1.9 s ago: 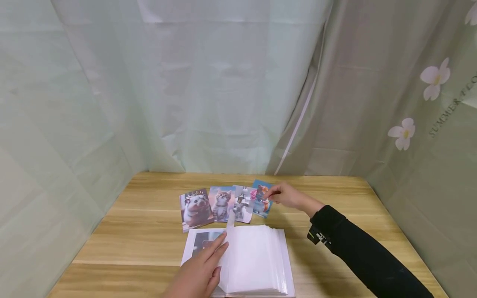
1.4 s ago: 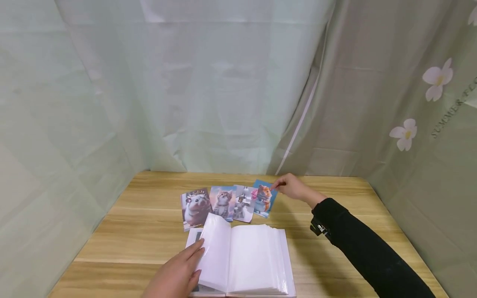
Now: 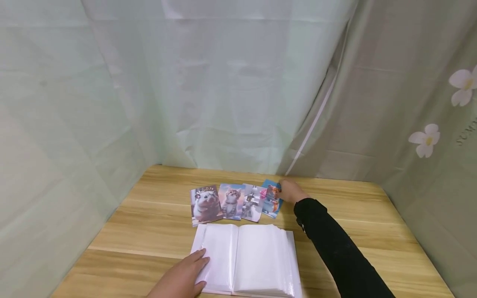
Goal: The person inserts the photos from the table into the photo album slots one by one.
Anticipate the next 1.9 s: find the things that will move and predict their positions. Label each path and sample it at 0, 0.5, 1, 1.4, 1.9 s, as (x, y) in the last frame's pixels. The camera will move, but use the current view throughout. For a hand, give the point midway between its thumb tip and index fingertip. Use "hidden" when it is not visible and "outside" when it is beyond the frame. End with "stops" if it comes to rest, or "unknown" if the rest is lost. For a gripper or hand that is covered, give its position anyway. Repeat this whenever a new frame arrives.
blue hamster photo: (272, 199) (272, 197) (275, 196) (278, 195) (284, 185)
left hand: (198, 275) (197, 274) (201, 275) (209, 275) (208, 276)
right hand: (270, 194) (270, 190) (275, 186) (282, 182) (286, 170)

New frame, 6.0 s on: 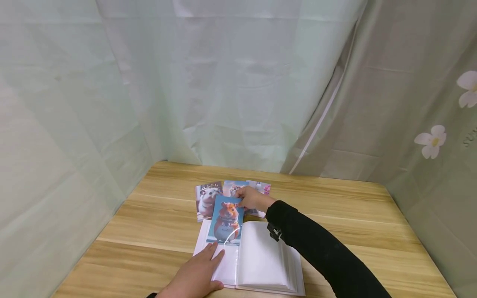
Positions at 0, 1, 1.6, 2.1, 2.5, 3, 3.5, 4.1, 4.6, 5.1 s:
blue hamster photo: (227, 220) (225, 227) (225, 227) (223, 233) (223, 238) (223, 246) stops
right hand: (227, 205) (223, 210) (224, 207) (223, 210) (222, 214) (221, 220) (222, 225) (219, 225) (228, 210) (246, 190)

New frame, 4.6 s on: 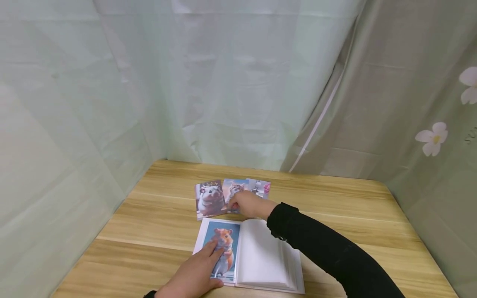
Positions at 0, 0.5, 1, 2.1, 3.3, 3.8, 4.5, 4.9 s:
grey kitten photo with pink patch: (258, 197) (258, 197) (258, 197) (258, 196) (262, 187) (259, 190) (255, 194) (257, 200)
left hand: (215, 268) (216, 268) (216, 268) (215, 268) (246, 270) stops
right hand: (227, 209) (246, 189) (254, 186) (259, 183) (271, 172) (267, 177) (263, 183) (264, 188)

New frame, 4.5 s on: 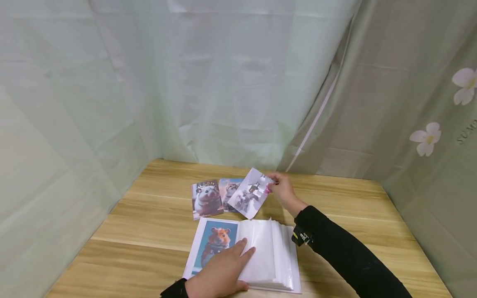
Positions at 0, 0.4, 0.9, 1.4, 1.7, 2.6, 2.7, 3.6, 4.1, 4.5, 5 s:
grey kitten photo with pink patch: (251, 194) (254, 199) (258, 203) (258, 201) (258, 199) (258, 198) (259, 199) (258, 200) (258, 201) (257, 205) (258, 213)
right hand: (260, 182) (261, 187) (261, 186) (259, 181) (258, 179) (257, 177) (257, 177) (262, 181) (259, 181) (256, 184) (257, 193)

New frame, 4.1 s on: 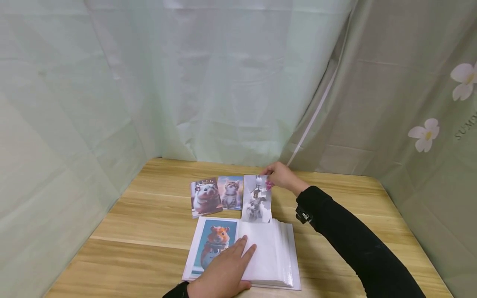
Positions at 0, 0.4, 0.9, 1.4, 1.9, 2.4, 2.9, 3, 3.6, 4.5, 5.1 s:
grey kitten photo with pink patch: (257, 199) (256, 203) (257, 210) (256, 218) (257, 224) (257, 231) (257, 235) (257, 235) (258, 235) (256, 243) (257, 247)
right hand: (258, 179) (255, 182) (256, 190) (255, 198) (255, 203) (255, 209) (255, 212) (253, 210) (247, 209) (244, 215) (244, 219)

